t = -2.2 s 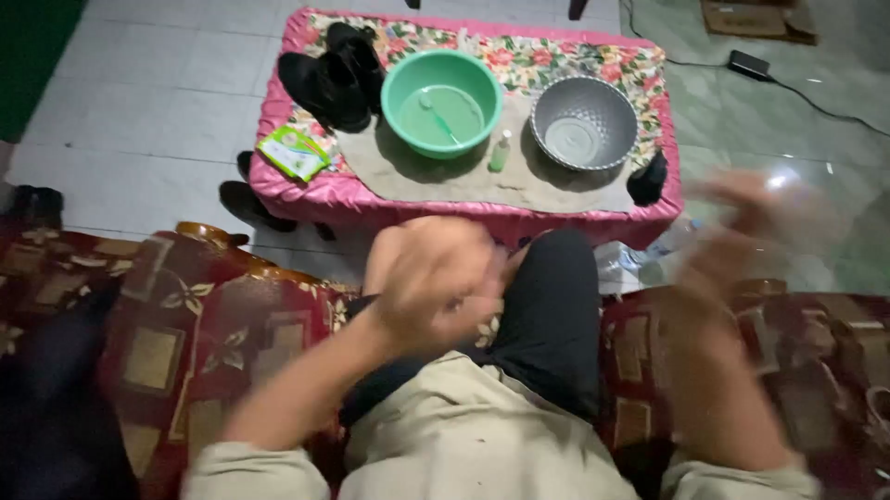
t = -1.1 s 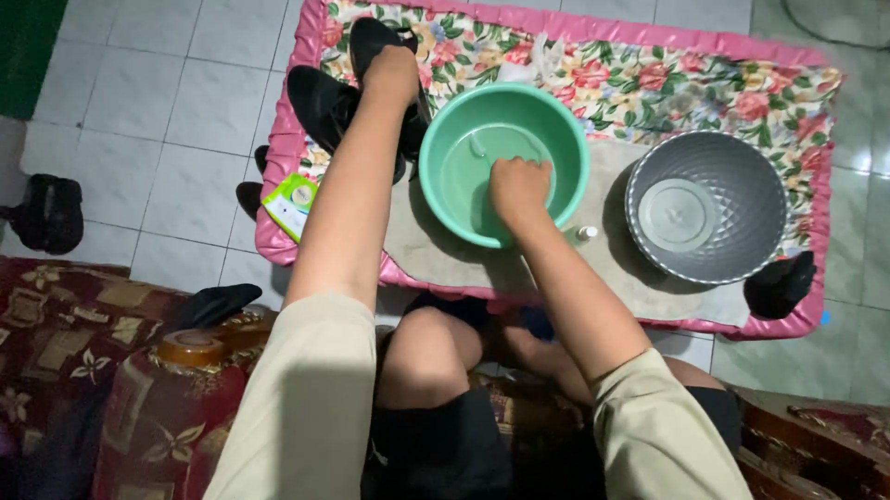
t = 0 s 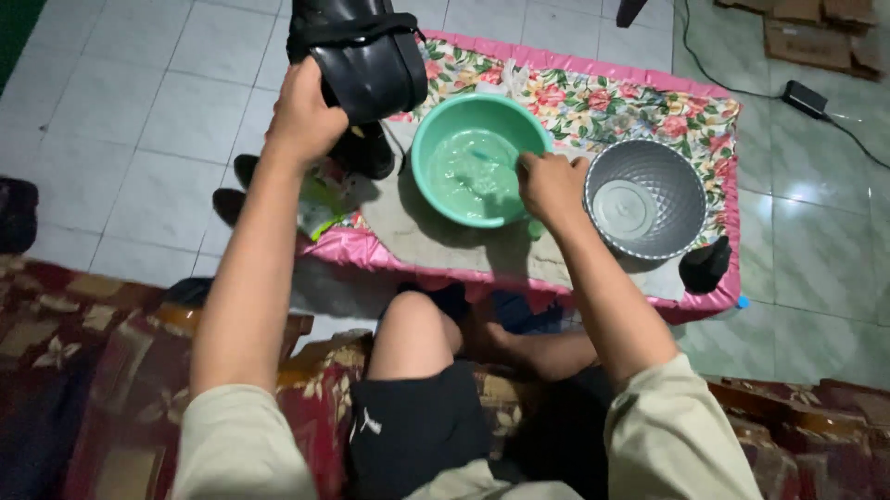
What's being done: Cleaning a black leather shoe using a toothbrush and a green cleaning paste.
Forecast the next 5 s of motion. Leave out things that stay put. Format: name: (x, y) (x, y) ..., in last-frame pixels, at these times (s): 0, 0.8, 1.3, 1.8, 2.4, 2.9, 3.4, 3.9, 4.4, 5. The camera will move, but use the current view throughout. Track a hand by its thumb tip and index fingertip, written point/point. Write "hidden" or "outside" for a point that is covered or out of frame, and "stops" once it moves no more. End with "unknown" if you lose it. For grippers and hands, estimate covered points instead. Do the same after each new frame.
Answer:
black leather lace-up shoe: (355, 39) (366, 226) (414, 323) (454, 389) (438, 488) outside (536, 479) (496, 421) outside outside
green toothbrush: (503, 164) (560, 219) hidden hidden outside outside outside outside outside outside
left hand: (340, 109)/(335, 81) (315, 358)/(329, 371) (358, 457)/(362, 466) (409, 494)/outside outside outside outside outside/(444, 473) outside outside/(450, 499)
right hand: (525, 168)/(523, 174) (581, 169)/(570, 168) unknown

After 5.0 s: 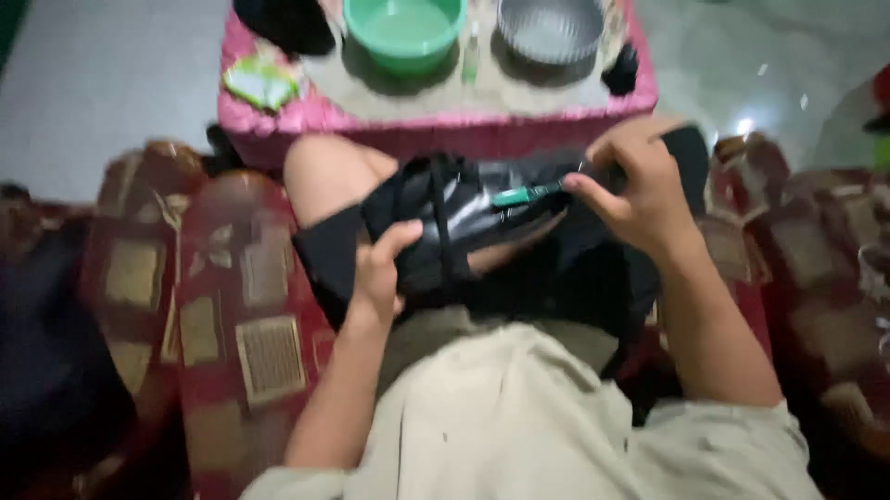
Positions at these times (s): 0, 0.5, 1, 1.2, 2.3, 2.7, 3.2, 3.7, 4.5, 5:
black leather lace-up shoe: (459, 215) (455, 196) (450, 197) (448, 197) (437, 184) (438, 186) (435, 181) (433, 182) (416, 173) (439, 185)
green toothbrush: (548, 187) (519, 190) (511, 200) (570, 142) (563, 130) (540, 149) (573, 119) (579, 114) (468, 214) (487, 211)
left hand: (423, 223)/(409, 204) (425, 224)/(410, 215) (425, 235)/(398, 210) (422, 227)/(405, 216) (402, 223)/(381, 192) (415, 228)/(384, 197) (406, 226)/(372, 194) (399, 229)/(370, 196) (384, 212)/(358, 198) (410, 223)/(380, 197)
right hand: (564, 181)/(594, 171) (535, 188)/(565, 184) (530, 195)/(558, 188) (584, 147)/(606, 152) (583, 157)/(581, 145) (564, 173)/(553, 166) (594, 149)/(583, 141) (601, 143)/(593, 137) (514, 219)/(497, 215) (521, 216)/(503, 206)

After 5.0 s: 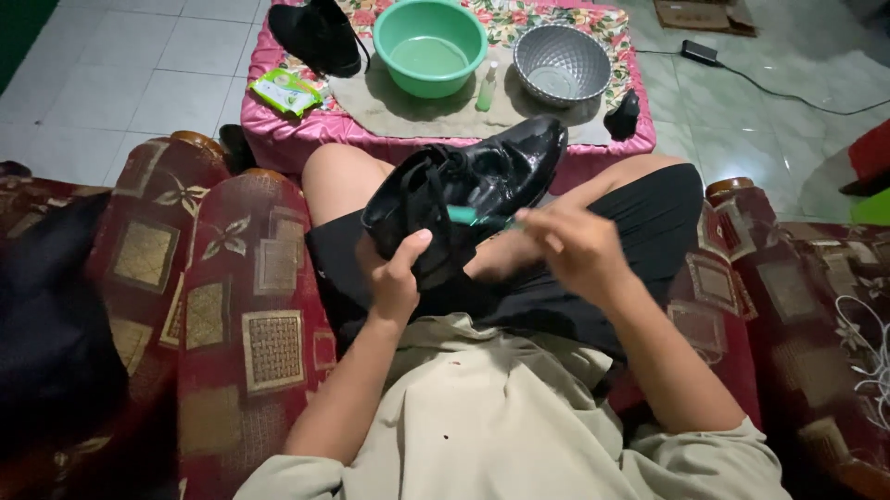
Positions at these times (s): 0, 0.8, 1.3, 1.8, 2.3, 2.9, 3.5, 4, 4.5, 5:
black leather lace-up shoe: (462, 192) (457, 191) (433, 180) (442, 178) (445, 187) (441, 192) (445, 193) (455, 194) (453, 189) (447, 185)
green toothbrush: (503, 221) (546, 184) (563, 172) (582, 158) (603, 150) (569, 170) (580, 171) (571, 178) (529, 217) (578, 173)
left hand: (431, 225)/(405, 198) (429, 224)/(399, 193) (401, 210)/(383, 202) (398, 211)/(390, 211) (401, 212)/(395, 212) (408, 217)/(394, 209) (405, 224)/(386, 200) (412, 229)/(394, 202) (412, 229)/(389, 200) (403, 228)/(384, 199)
right hand: (535, 229)/(520, 217) (568, 196)/(558, 183) (569, 181)/(568, 182) (592, 167)/(582, 167) (607, 161)/(600, 163) (573, 178)/(574, 176) (581, 180)/(585, 167) (582, 182)/(582, 175) (545, 212)/(544, 198) (592, 179)/(582, 170)

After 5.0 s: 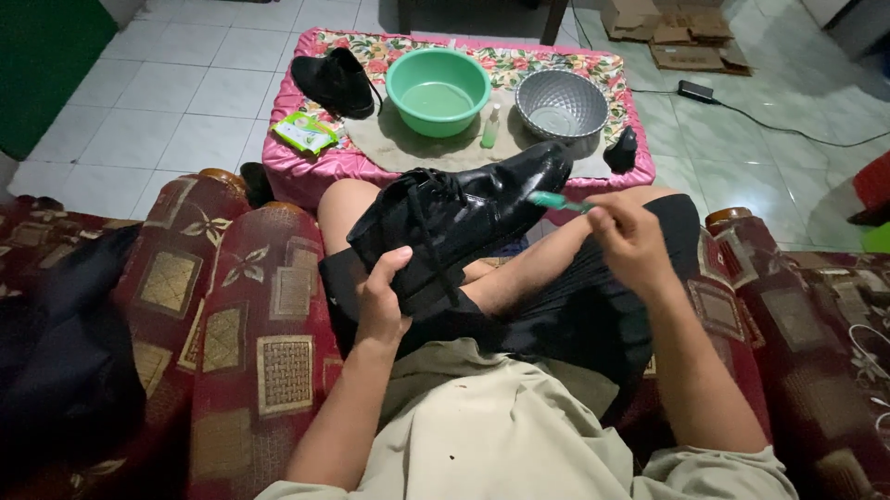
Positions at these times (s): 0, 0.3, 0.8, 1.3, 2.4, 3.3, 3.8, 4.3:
black leather lace-up shoe: (453, 218) (451, 213) (462, 223) (458, 222) (468, 232) (483, 236) (493, 246) (522, 243)
green toothbrush: (577, 206) (514, 249) (532, 233) (617, 179) (572, 213) (592, 211) (619, 196) (627, 222)
left hand: (411, 258)/(394, 231) (412, 251)/(389, 225) (423, 254)/(399, 224) (412, 263)/(396, 233) (435, 256)/(412, 220) (449, 268)/(427, 240) (451, 270)/(432, 240) (477, 316)/(452, 251)
right hand: (591, 211)/(580, 203) (536, 248)/(540, 234) (550, 235)/(556, 224) (626, 184)/(630, 186) (589, 212)/(591, 204) (603, 208)/(605, 201) (624, 202)/(619, 190) (599, 220)/(606, 241)

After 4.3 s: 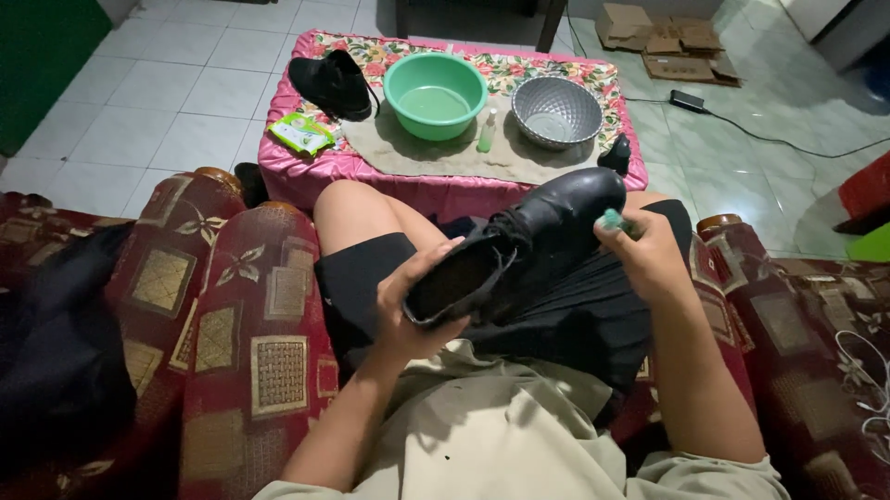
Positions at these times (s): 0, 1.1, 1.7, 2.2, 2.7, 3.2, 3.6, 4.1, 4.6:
black leather lace-up shoe: (517, 243) (551, 254) (507, 234) (513, 248) (522, 256) (519, 259) (517, 262) (510, 250) (522, 248)
green toothbrush: (620, 224) (631, 253) (581, 193) (565, 219) (604, 174) (590, 191) (571, 194) (564, 198) (584, 217)
left hand: (472, 314)/(448, 249) (508, 357)/(497, 239) (470, 298)/(478, 236) (466, 306)/(484, 253) (483, 314)/(488, 252) (492, 316)/(485, 254) (504, 326)/(486, 252) (502, 326)/(477, 246) (447, 314)/(484, 248)
right hand: (592, 221)/(600, 243) (603, 222)/(611, 213) (606, 204)/(605, 191) (589, 219)/(591, 207) (622, 196)/(626, 187) (611, 204)/(611, 197) (601, 211)/(598, 197) (598, 214)/(591, 200) (560, 219)/(566, 229)

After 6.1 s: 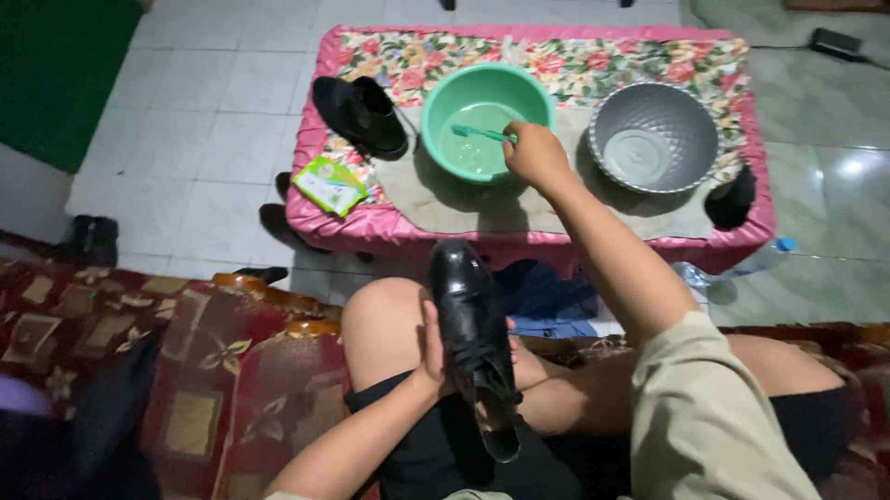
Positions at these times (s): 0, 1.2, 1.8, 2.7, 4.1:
black leather lace-up shoe: (473, 340) (488, 320) (470, 325) (490, 310) (516, 467)
green toothbrush: (489, 133) (525, 204) (527, 210) (507, 240) (571, 402)
left hand: (429, 306)/(502, 304) (439, 267)/(518, 282) (425, 270)/(512, 296) (450, 275)/(515, 276) (462, 469)/(462, 379)
right hand: (505, 143)/(506, 135) (544, 207)/(539, 207) (550, 214)/(542, 208) (542, 233)/(533, 223) (607, 424)/(647, 397)

